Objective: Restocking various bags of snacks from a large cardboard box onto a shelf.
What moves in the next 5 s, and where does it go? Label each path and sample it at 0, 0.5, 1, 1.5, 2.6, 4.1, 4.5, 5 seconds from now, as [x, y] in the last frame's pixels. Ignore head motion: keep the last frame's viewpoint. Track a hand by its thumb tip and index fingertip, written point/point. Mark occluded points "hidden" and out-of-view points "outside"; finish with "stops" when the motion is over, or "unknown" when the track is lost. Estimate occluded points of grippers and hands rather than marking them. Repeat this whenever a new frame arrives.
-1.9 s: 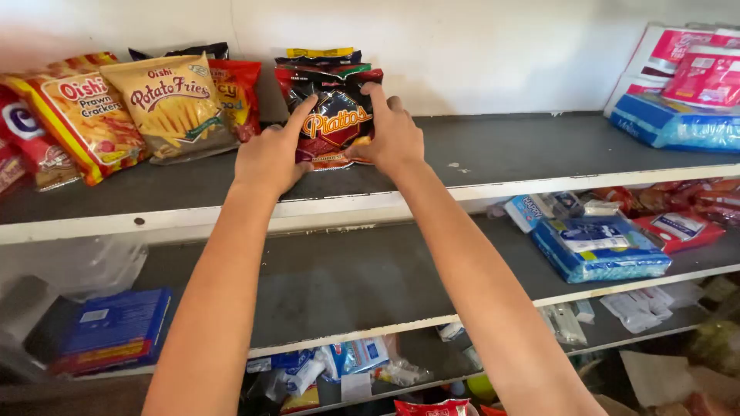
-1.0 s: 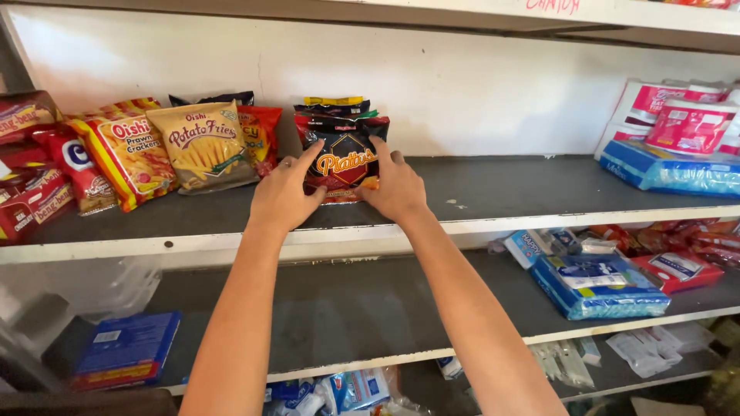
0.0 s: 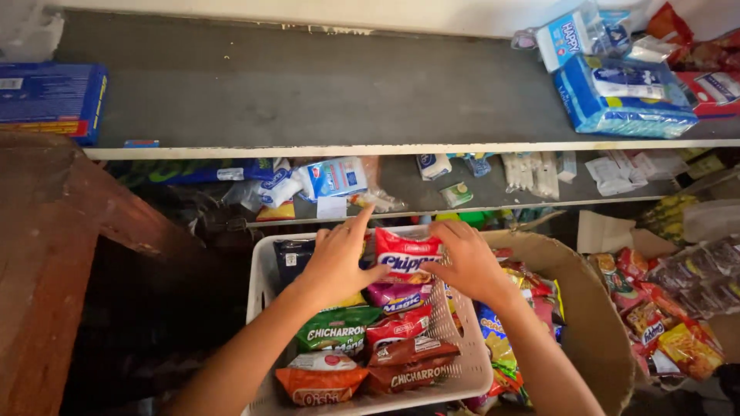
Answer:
red Chippy snack bag: [407, 259] [432, 131] outside outside outside outside outside hidden
large blue Piattos bag with red stripe: [303, 266] [303, 266] [303, 266] hidden hidden [364, 217] outside outside
left hand: [386, 273]/[368, 204] [381, 167]/[377, 103] outside outside outside [343, 215]/[334, 200] outside outside
right hand: [425, 270]/[431, 234] [444, 184]/[508, 137] outside outside outside [367, 246]/[382, 185] outside outside

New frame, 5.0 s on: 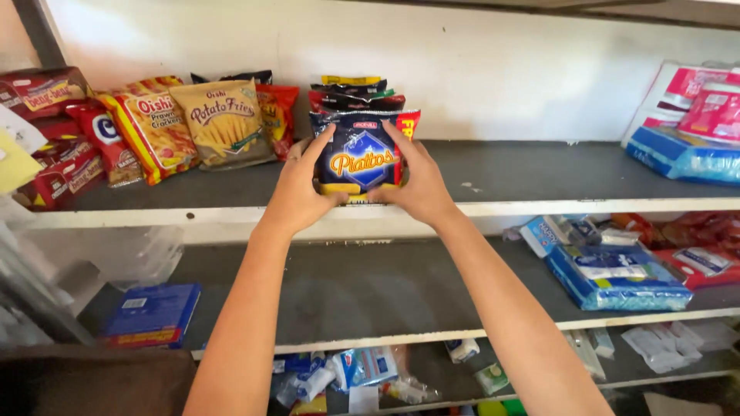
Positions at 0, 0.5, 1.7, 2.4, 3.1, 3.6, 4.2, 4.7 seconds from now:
orange Oishi prawn crackers bag: outside outside outside outside [490, 288] [467, 115] [422, 107] [418, 114]
left hand: [347, 201]/[332, 126] [339, 186]/[317, 123] outside/[365, 406] outside [459, 306]/[428, 265] [482, 132]/[447, 105] [444, 104]/[414, 100] [447, 120]/[421, 126]
right hand: [369, 197]/[388, 121] [370, 193]/[395, 126] outside outside [501, 320]/[513, 282] [479, 135]/[486, 121] [440, 149]/[435, 119] [438, 166]/[433, 145]

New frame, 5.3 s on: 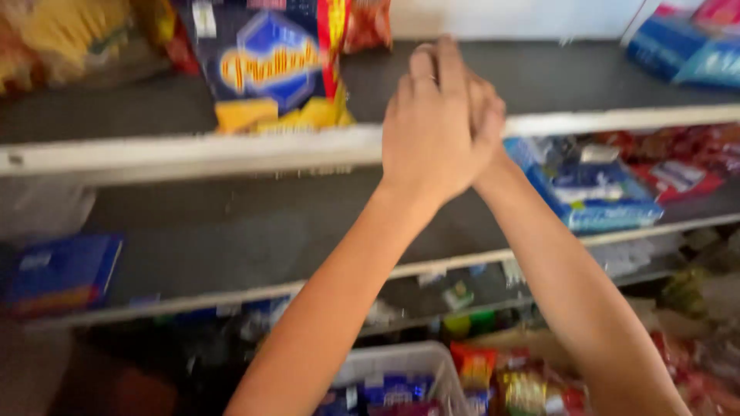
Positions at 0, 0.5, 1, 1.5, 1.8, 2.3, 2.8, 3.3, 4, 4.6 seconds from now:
green Chicharron snack bag: hidden outside outside [445, 372] [596, 109] [411, 7] [382, 17] [386, 4] hidden hidden
small blue Piattos bag: [338, 403] [338, 403] [338, 403] [338, 403] [338, 403] [338, 403] [338, 403] [338, 403] [338, 403] outside
left hand: [497, 104]/[445, 35] outside outside [421, 337]/[405, 313] [522, 217]/[525, 150] [427, 65]/[395, 9] [392, 83]/[382, 39] [395, 97]/[384, 45] [382, 397]/[374, 371] outside
right hand: [389, 192]/[383, 174] outside outside/[360, 400] [421, 377]/[489, 338] [514, 173]/[617, 142] [432, 42]/[437, 27] [438, 77]/[389, 41] [437, 80]/[397, 45] [398, 399]/[391, 383] outside

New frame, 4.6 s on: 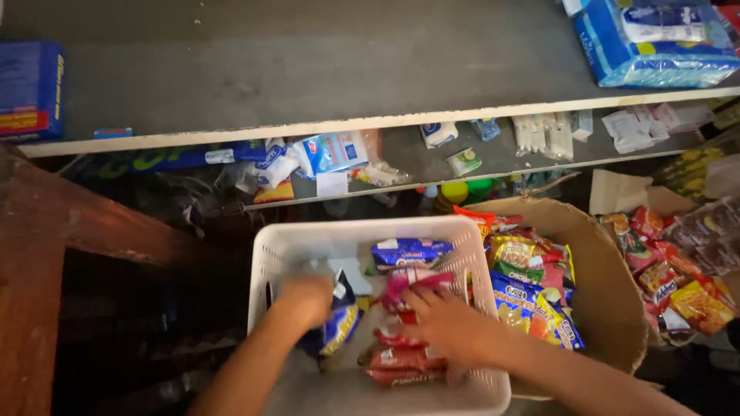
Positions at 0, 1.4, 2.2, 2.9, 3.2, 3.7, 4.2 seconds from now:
small blue Piattos bag: [335, 321] [646, 18] outside outside outside hidden hidden
blue fish crackers bag: [410, 253] [410, 253] [410, 253] [410, 253] [410, 253] [405, 264] [391, 256]
left hand: [323, 312]/[317, 299] [604, 104]/[696, 17] outside outside outside [389, 279]/[373, 259] [383, 276]/[368, 249]
right hand: [453, 382]/[383, 327] [586, 82]/[657, 33] outside outside outside [420, 276]/[410, 257] [422, 268]/[411, 257]

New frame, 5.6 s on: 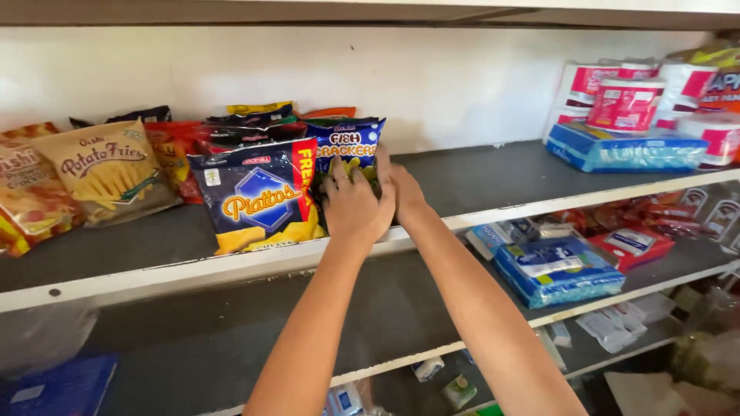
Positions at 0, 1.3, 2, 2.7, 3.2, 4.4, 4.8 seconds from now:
blue fish crackers bag: [348, 150] hidden hidden [316, 158] [316, 158] hidden hidden
magenta Magic chips bag: outside outside outside [372, 181] [345, 155] hidden hidden
left hand: [389, 181]/[353, 168] outside outside [373, 220]/[346, 196] [391, 185]/[347, 167] outside outside
right hand: [375, 167]/[381, 147] outside outside [374, 205]/[404, 167] [358, 173]/[358, 164] outside outside

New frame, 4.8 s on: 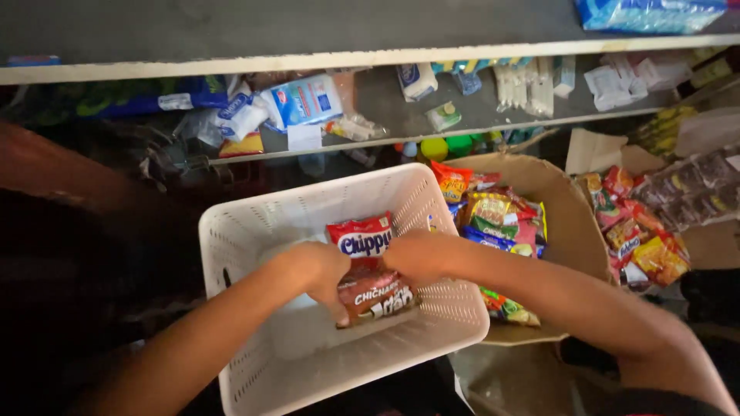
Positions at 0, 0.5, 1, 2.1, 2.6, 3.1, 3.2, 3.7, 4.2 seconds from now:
brown Chicharron snack bag: [376, 296] [510, 102] hidden hidden hidden hidden hidden outside outside
red Chippy snack bag: [362, 243] [362, 243] [362, 243] [362, 243] [362, 266] [366, 285] [372, 293] [410, 282] [695, 102]
left hand: [343, 325]/[329, 287] [432, 103]/[424, 95] unknown
right hand: [411, 286]/[403, 274] [480, 156]/[572, 40] outside outside [391, 281]/[361, 238] [397, 297]/[389, 273] [398, 298]/[387, 278] [400, 253]/[397, 220] [558, 152]/[602, 108]

